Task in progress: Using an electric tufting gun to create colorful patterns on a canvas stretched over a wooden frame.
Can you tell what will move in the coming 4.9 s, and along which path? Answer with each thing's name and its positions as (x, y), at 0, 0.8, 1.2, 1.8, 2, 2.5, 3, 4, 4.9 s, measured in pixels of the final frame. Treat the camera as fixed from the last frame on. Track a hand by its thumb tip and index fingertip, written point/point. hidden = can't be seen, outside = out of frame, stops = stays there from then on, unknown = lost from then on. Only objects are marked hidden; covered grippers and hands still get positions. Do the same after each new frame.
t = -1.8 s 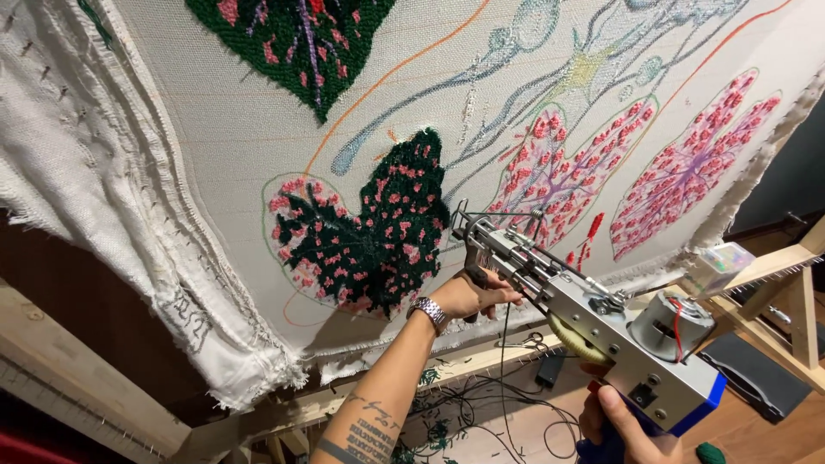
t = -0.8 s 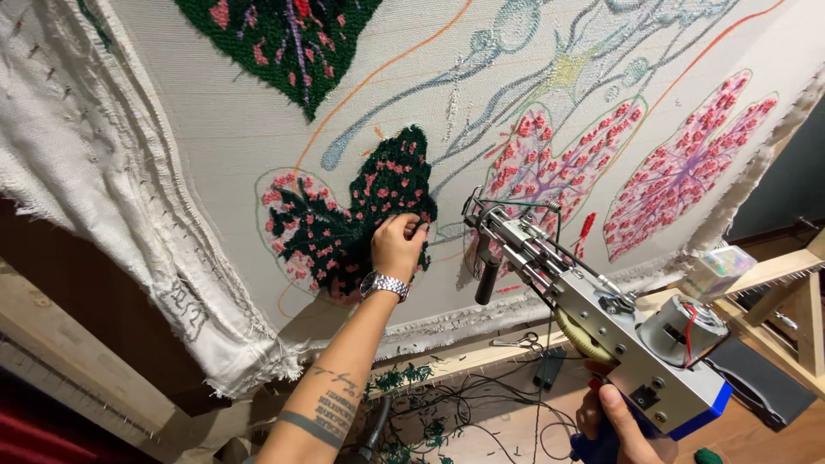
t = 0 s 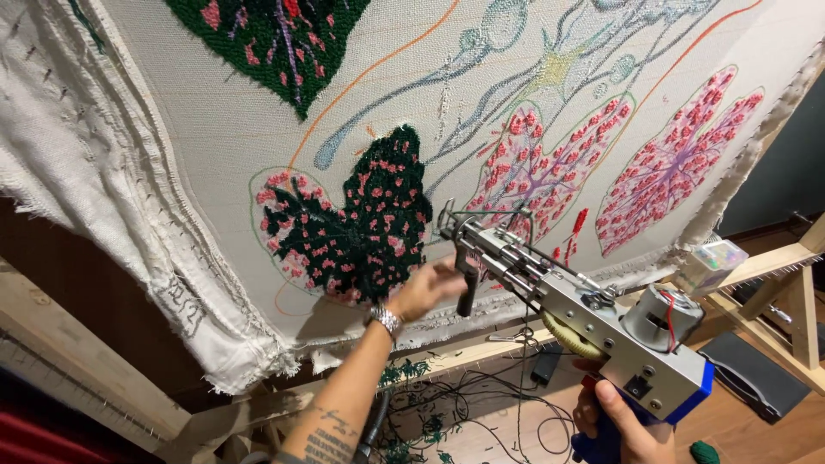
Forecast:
silver and blue electric tufting gun: (586, 322) (601, 294) (611, 304) (621, 311) (621, 310) (629, 309) (633, 311) (641, 318) (405, 160)
dark green yarn strand: (526, 329) (496, 356) (489, 372) (513, 381) (512, 382) (513, 385) (512, 387) (532, 377) (464, 311)
left hand: (462, 279)/(466, 262) (499, 321)/(515, 318) (483, 344)/(501, 348) (518, 346)/(529, 343) (514, 346)/(530, 338) (527, 341)/(533, 336) (521, 346)/(537, 340) (536, 343)/(544, 340) (314, 251)/(328, 238)
right hand: (600, 382)/(587, 364) (664, 347)/(620, 350) (678, 359)/(629, 358) (694, 368)/(644, 371) (693, 367)/(641, 373) (703, 364)/(653, 377) (708, 368)/(651, 373) (726, 380)/(676, 371) (544, 387)/(571, 396)

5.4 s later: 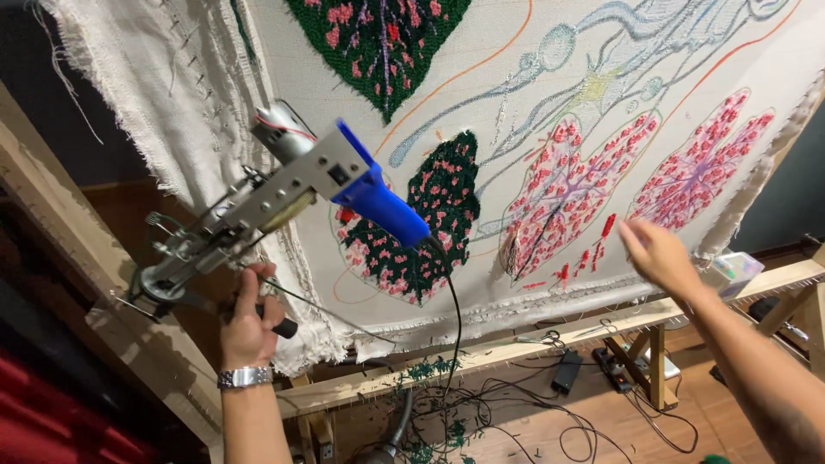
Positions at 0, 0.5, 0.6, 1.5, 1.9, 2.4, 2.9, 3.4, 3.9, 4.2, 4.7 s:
silver and blue electric tufting gun: (286, 193) (321, 262) (322, 265) (491, 260) (578, 279) (588, 312) (547, 326) (539, 300) (528, 283) (521, 281) (509, 272)
dark green yarn strand: (348, 322) (470, 108) (505, 128) (493, 272) (489, 325) (515, 318) (487, 325) (479, 306) (462, 307) (459, 307) (451, 302)
left hand: (242, 276)/(263, 270) (265, 321)/(288, 324) (265, 324)/(287, 327) (418, 286)/(434, 289) (497, 289)/(502, 289) (503, 293)/(504, 295) (484, 299)/(478, 312) (461, 275)/(460, 291) (452, 264)/(442, 290) (447, 261)/(436, 288) (440, 254)/(430, 280)
right hand: (623, 231)/(621, 229) (500, 14)/(490, 19) (525, 50)/(514, 53) (535, 296)/(527, 300) (613, 325)/(600, 330) (599, 354)/(604, 358) (561, 371)/(569, 365) (558, 351)/(558, 345) (546, 344)/(546, 329) (535, 342)/(534, 326) (518, 327)/(518, 317)

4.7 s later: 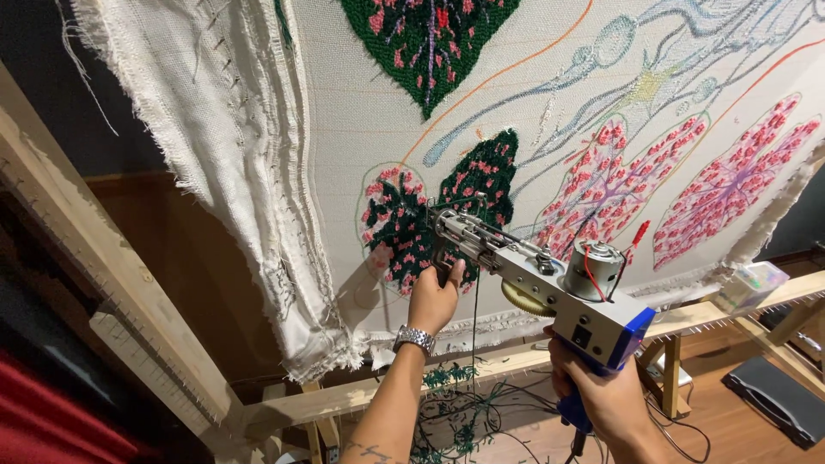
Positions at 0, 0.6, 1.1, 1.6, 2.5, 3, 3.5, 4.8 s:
silver and blue electric tufting gun: (541, 286) (509, 280) (508, 280) (542, 289) (545, 284) (535, 280) (511, 275) (508, 268)
left hand: (463, 262)/(450, 289) (450, 254)/(436, 277) (450, 249)/(442, 271) (482, 272)/(487, 279) (484, 284)/(483, 291) (482, 274)/(480, 275) (464, 264)/(464, 261) (459, 254)/(459, 254)
right hand: (556, 351)/(554, 337) (514, 340)/(516, 332) (512, 336)/(516, 335) (559, 355)/(560, 335) (563, 351)/(561, 332) (548, 338)/(548, 322) (517, 330)/(522, 317) (516, 322)/(518, 312)

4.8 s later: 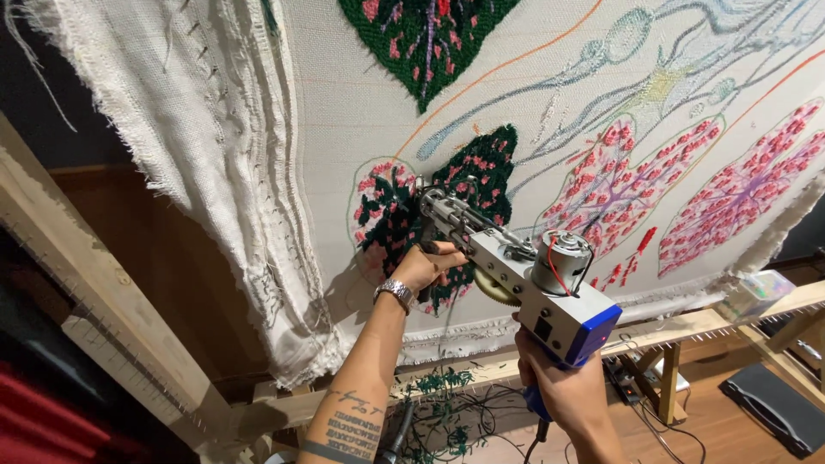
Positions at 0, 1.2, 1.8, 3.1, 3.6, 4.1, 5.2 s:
silver and blue electric tufting gun: (513, 275) (551, 293) (526, 282) (555, 289) (566, 297) (546, 284) (521, 273)
left hand: (461, 256)/(462, 256) (486, 300)/(478, 303) (478, 276)/(472, 279) (485, 277)/(490, 278) (491, 295)/(488, 298) (489, 292)/(476, 293) (475, 264)/(473, 262)
right hand: (520, 336)/(523, 324) (575, 367)/(571, 350) (538, 346)/(538, 331) (577, 366)/(574, 349) (586, 369)/(579, 345) (566, 354)/(561, 333) (537, 340)/(537, 324)

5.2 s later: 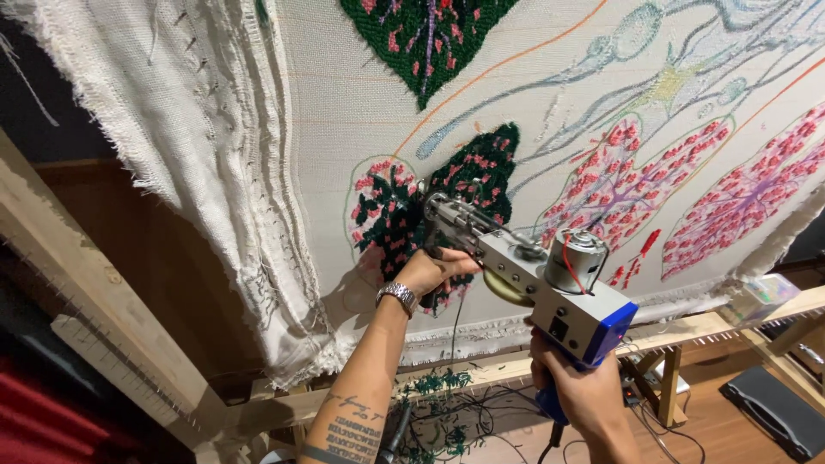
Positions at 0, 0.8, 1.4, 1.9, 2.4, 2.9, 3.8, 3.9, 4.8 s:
silver and blue electric tufting gun: (522, 273) (570, 301) (546, 277) (525, 276) (531, 273) (578, 296) (552, 284) (549, 282) (513, 269)
dark green yarn strand: (456, 320) (466, 342) (464, 325) (450, 322) (456, 324) (476, 333) (471, 328) (468, 328) (450, 323)
left hand: (476, 264)/(474, 261) (490, 293)/(490, 301) (491, 283)/(477, 293) (474, 265)/(471, 274) (477, 258)/(478, 259) (505, 286)/(505, 294) (493, 287)/(484, 293) (494, 285)/(481, 294) (472, 261)/(470, 269)
right hand: (537, 342)/(538, 326) (595, 374)/(595, 358) (569, 350)/(567, 331) (533, 341)/(530, 330) (541, 343)/(538, 327) (603, 378)/(592, 351) (578, 353)/(566, 326) (575, 352)/(564, 326) (524, 340)/(524, 325)

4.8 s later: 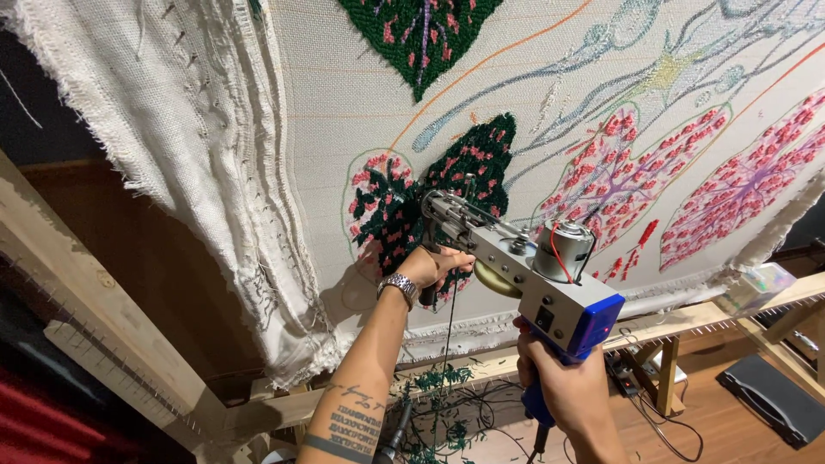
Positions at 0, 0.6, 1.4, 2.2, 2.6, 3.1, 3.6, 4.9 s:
silver and blue electric tufting gun: (513, 264) (533, 273) (609, 297) (625, 316) (623, 317) (636, 325) (625, 321) (638, 332)
dark green yarn strand: (450, 320) (456, 327) (511, 332) (534, 336) (530, 336) (535, 346) (515, 349) (507, 365)
left hand: (471, 257)/(468, 265) (482, 263)/(475, 260) (436, 222)/(443, 229) (405, 208)/(402, 184) (404, 193)/(402, 185) (434, 241)/(397, 188) (485, 339)/(455, 297) (523, 368)/(515, 369)
right hand: (525, 335)/(526, 320) (553, 350)/(551, 329) (628, 381)/(607, 344) (642, 404)/(621, 363) (641, 408)/(624, 369) (660, 417)/(644, 376) (663, 411)/(634, 380) (697, 402)/(655, 394)

